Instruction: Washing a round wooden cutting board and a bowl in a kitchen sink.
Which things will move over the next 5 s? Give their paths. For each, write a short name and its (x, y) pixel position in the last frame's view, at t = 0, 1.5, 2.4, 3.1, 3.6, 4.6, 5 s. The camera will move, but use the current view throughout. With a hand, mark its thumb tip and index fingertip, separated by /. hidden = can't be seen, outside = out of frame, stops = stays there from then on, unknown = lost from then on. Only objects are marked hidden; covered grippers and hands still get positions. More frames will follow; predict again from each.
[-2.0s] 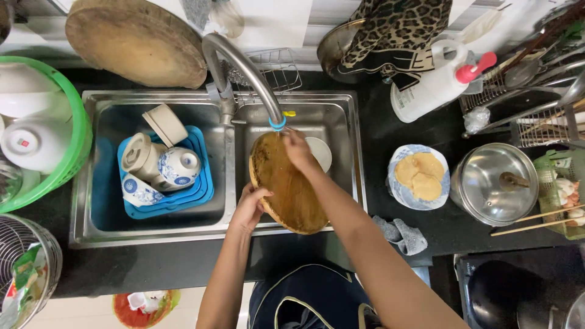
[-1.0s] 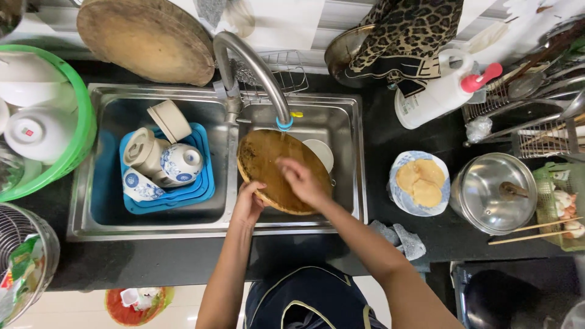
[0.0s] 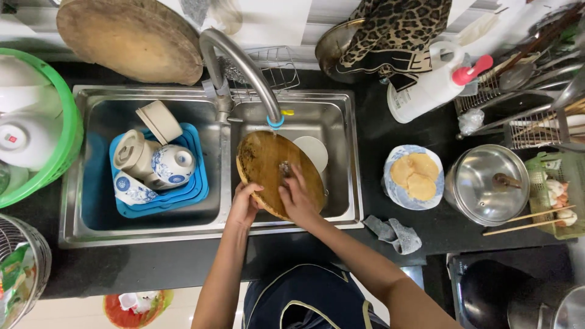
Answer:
round wooden cutting board: (280, 175) (278, 181) (292, 190) (287, 181) (284, 182) (294, 160) (287, 177)
brown scouring pad: (285, 170) hidden hidden hidden (319, 151) (337, 135) (307, 144)
left hand: (259, 186)/(259, 177) (258, 199)/(257, 187) (265, 205)/(266, 194) (266, 198)/(266, 188) (256, 203)/(255, 190) (263, 177)/(256, 165) (273, 178)/(268, 171)
right hand: (282, 187)/(286, 177) (297, 162)/(301, 151) (303, 138)/(303, 141) (263, 170)/(256, 152) (304, 150)/(314, 148) (323, 139)/(325, 131) (296, 157)/(293, 146)

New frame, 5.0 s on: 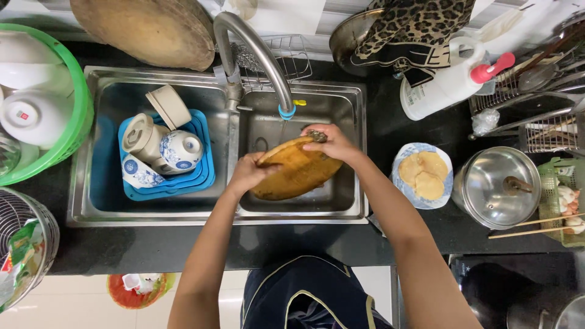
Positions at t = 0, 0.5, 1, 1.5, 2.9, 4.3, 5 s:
round wooden cutting board: (294, 168) (295, 164) (295, 172) (289, 162) (293, 162) (289, 186) (295, 184)
brown scouring pad: (316, 136) (307, 125) (286, 123) (302, 166) (286, 166) (313, 139) (318, 120)
left hand: (280, 169)/(276, 161) (284, 167)/(286, 159) (275, 182)/(273, 167) (269, 178)/(265, 168) (266, 167)/(270, 163) (250, 176)/(252, 179) (261, 174)/(267, 171)
right hand: (304, 149)/(302, 138) (295, 130)/(309, 108) (284, 127)/(285, 118) (294, 175)/(298, 159) (278, 179)/(276, 161) (324, 129)/(322, 130) (324, 107)/(323, 104)

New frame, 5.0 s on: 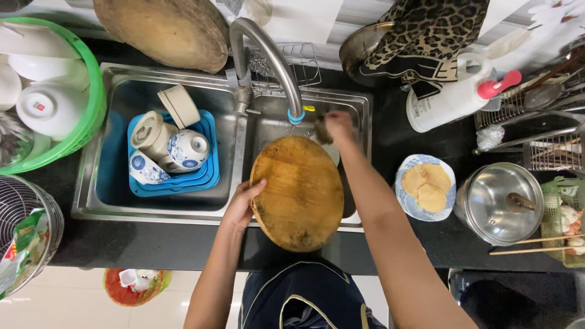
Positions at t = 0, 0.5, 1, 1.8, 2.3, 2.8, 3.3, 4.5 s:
round wooden cutting board: (296, 194) (301, 152) (306, 146) (299, 192) (303, 199) (313, 196) (399, 178) (370, 22)
brown scouring pad: (323, 131) hidden hidden hidden hidden (314, 143) stops
gray hand towel: (225, 5) (225, 5) (225, 5) (225, 5) (225, 5) (225, 5) (225, 5) outside
left hand: (263, 182)/(269, 179) (276, 171)/(279, 159) (283, 162)/(285, 151) (268, 190)/(274, 191) (268, 196)/(271, 194) (266, 200)/(268, 194) (300, 205)/(305, 193) outside
right hand: (329, 118)/(328, 115) (282, 139)/(280, 134) (295, 141)/(291, 140) (255, 111)/(262, 110) (305, 151)/(306, 142) (342, 170)/(336, 176) (459, 170)/(473, 147) (443, 14)/outside

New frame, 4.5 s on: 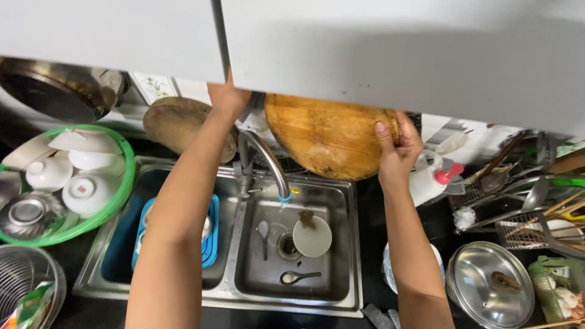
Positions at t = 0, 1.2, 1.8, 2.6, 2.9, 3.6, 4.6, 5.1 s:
round wooden cutting board: (334, 128) (276, 116) (265, 124) hidden hidden hidden hidden hidden
gray hand towel: (249, 105) (209, 116) (211, 128) (252, 136) (293, 140) hidden hidden hidden
left hand: (251, 73)/(241, 63) (175, 88)/(183, 92) (182, 99)/(188, 98) (240, 82)/(242, 75) (273, 90)/(271, 81) (324, 93)/(326, 85) (272, 278)/(275, 271) (271, 278)/(272, 270)
right hand: (379, 124)/(392, 107) (319, 86)/(322, 82) (300, 88)/(302, 80) (293, 88)/(293, 81) (328, 77)/(326, 74) (369, 67)/(369, 64) (307, 257)/(307, 245) (317, 219)/(314, 211)

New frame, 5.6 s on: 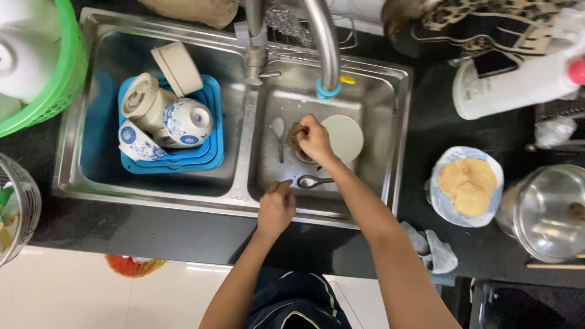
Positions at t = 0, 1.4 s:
brown scouring pad: (296, 136) (324, 192)
dark metal soup spoon: (314, 181) (294, 180)
right hand: (301, 130)/(304, 123) (305, 169)/(310, 161)

